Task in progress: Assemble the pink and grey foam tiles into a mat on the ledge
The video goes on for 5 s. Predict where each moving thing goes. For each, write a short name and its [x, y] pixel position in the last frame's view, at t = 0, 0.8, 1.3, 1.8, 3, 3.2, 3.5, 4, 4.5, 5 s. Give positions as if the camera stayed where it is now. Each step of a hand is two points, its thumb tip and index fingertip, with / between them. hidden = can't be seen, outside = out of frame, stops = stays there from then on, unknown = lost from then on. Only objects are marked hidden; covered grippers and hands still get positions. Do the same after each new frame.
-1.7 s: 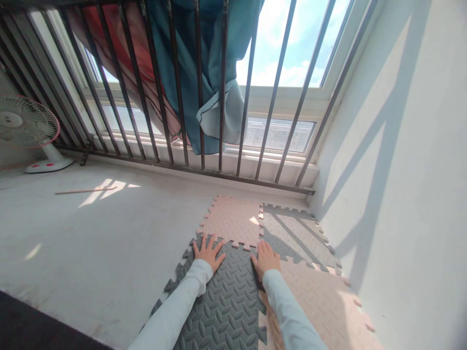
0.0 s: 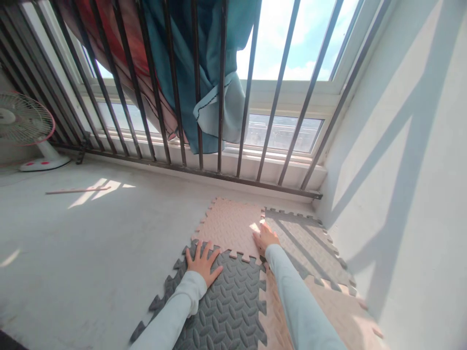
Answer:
right hand: [255, 233]/[260, 224] [251, 221]/[258, 216] [252, 214]/[260, 212] [255, 225]/[258, 228] [256, 276]/[262, 259] [254, 271]/[261, 254] [254, 261]/[262, 246] [293, 289]/[298, 274] [315, 306]/[318, 286] [319, 325]/[319, 302]

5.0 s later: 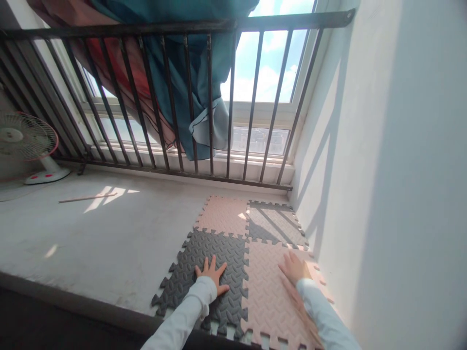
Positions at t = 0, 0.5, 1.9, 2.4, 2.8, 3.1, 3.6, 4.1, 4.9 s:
left hand: [227, 291]/[225, 265] [241, 328]/[244, 306] [228, 339]/[232, 321] [224, 343]/[231, 325] [231, 343]/[235, 313] [243, 339]/[242, 301] [239, 322]/[243, 302] [238, 308]/[243, 294] [238, 295]/[244, 283]
right hand: [280, 266]/[283, 256] [250, 326]/[249, 307] [251, 345]/[253, 315] outside/[243, 312] [231, 349]/[244, 315] [238, 349]/[247, 309] [236, 347]/[245, 308] stops

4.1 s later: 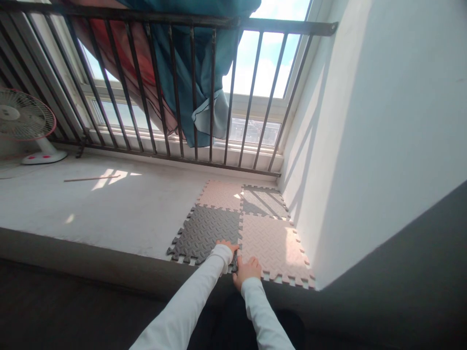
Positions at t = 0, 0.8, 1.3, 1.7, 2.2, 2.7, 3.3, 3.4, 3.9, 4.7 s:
left hand: [235, 255]/[239, 248] [235, 248]/[239, 242] [242, 242]/[243, 234] [230, 221]/[227, 212] [228, 218]/[227, 210] [211, 212]/[207, 206] [237, 250]/[232, 234] [237, 254]/[233, 237] [212, 254]/[209, 238] [225, 278]/[228, 251]
right hand: [234, 276]/[240, 257] [234, 276]/[240, 257] [237, 261]/[243, 250] unknown

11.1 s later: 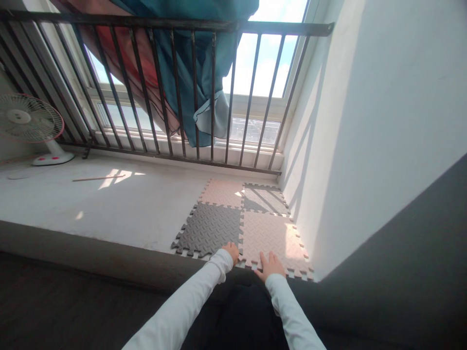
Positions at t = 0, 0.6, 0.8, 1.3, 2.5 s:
left hand: [235, 258]/[236, 251] [234, 255]/[235, 254] [234, 254]/[236, 253] [235, 248]/[234, 248] [235, 233]/[234, 232]

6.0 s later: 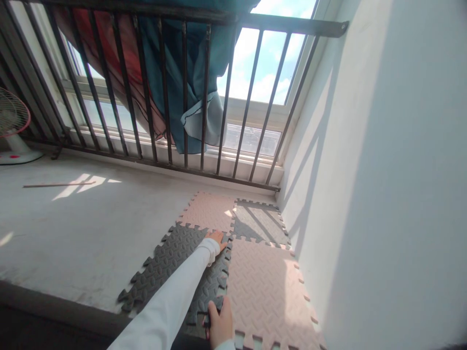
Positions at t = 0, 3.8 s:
dark grey foam tile: [184, 269] [168, 283]
left hand: [226, 243]/[225, 234] outside/[186, 320]
right hand: [211, 297]/[214, 298] [192, 326]/[195, 322]

